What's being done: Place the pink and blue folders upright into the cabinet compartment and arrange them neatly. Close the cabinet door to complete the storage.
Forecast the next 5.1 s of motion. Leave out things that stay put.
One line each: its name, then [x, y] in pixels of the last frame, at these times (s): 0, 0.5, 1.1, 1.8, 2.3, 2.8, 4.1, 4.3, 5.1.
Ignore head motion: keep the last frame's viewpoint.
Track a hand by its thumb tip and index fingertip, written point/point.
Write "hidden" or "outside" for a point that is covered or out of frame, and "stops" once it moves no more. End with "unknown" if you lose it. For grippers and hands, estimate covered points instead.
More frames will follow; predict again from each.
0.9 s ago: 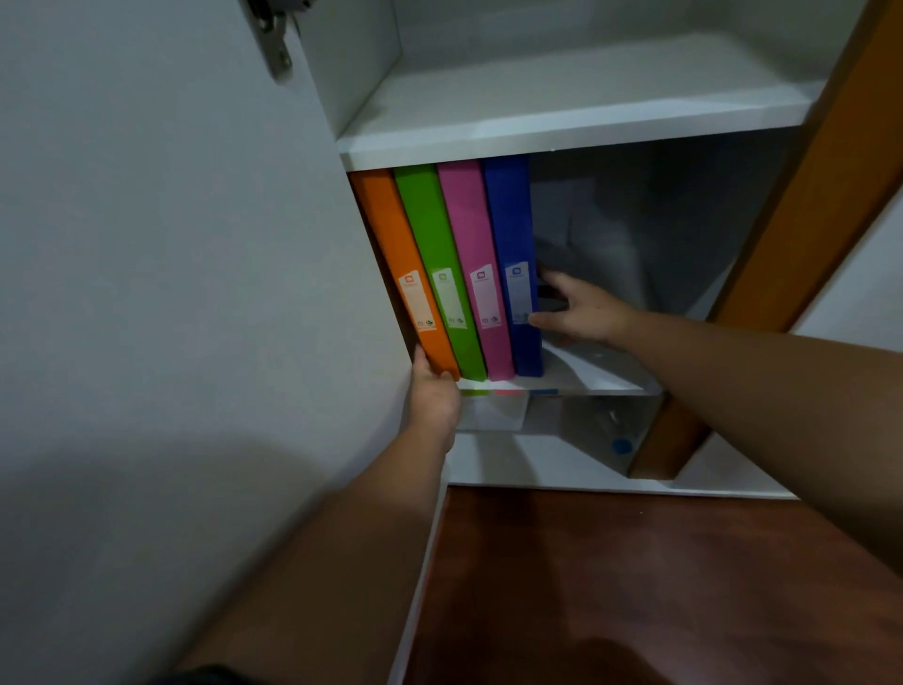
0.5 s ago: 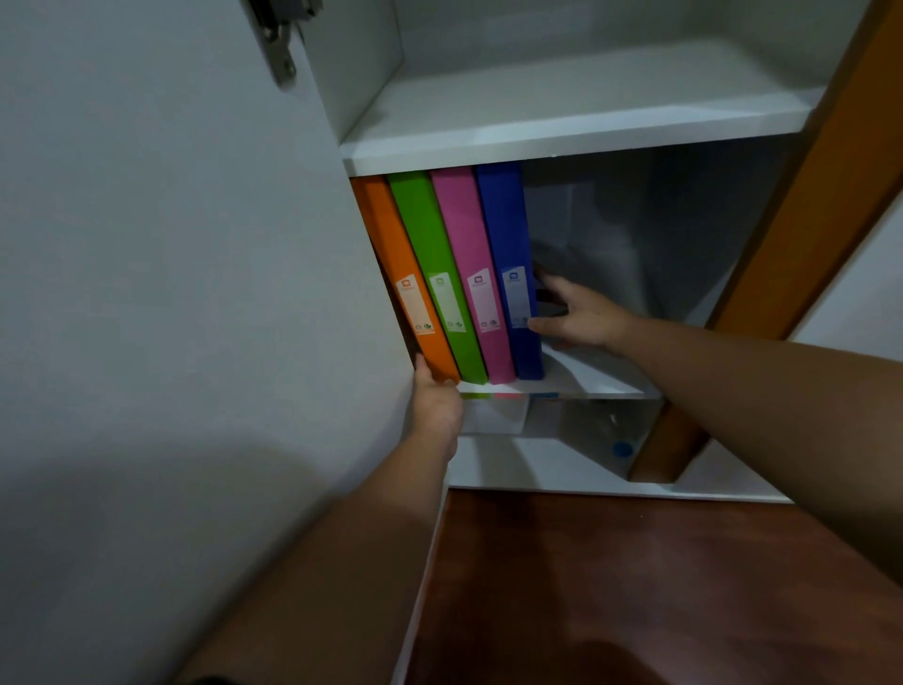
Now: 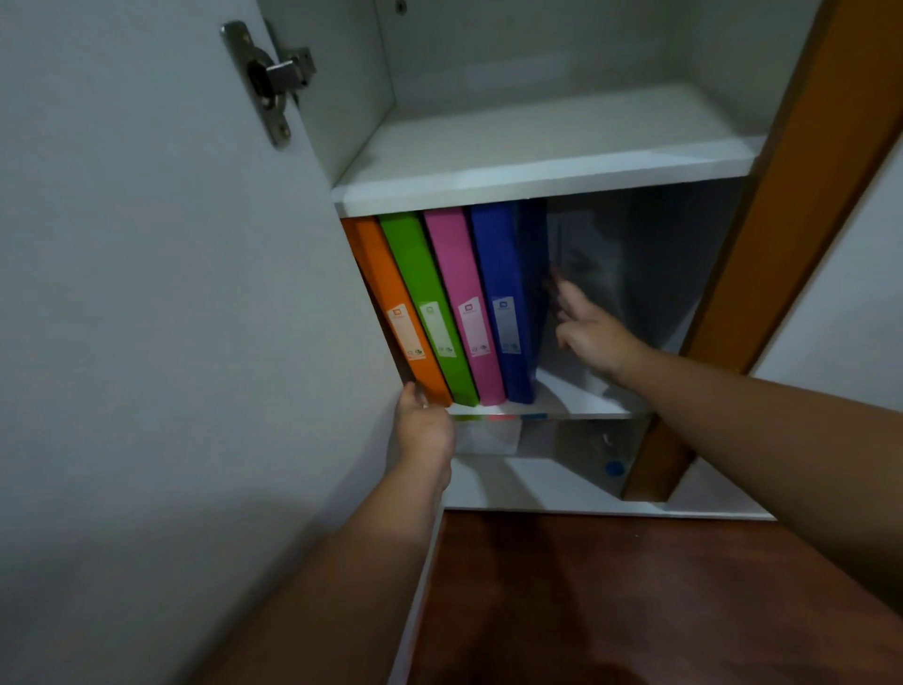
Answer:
blue folder: [505, 311] [519, 309] [526, 309] [526, 309] [526, 309] [526, 309] hidden hidden hidden
orange folder: [399, 316] [398, 311] [396, 310] [395, 254] [394, 181] [394, 181] hidden hidden hidden
white cabinet door: [190, 360] [190, 360] [190, 360] [190, 360] [266, 433] [405, 416] [596, 135] [605, 67] outside
left hand: [448, 397]/[445, 376] [436, 368]/[419, 343] [425, 359]/[440, 335] outside outside outside outside outside outside
right hand: [554, 342]/[547, 269] [562, 293]/[549, 244] [583, 280]/[569, 225] outside outside outside outside outside outside

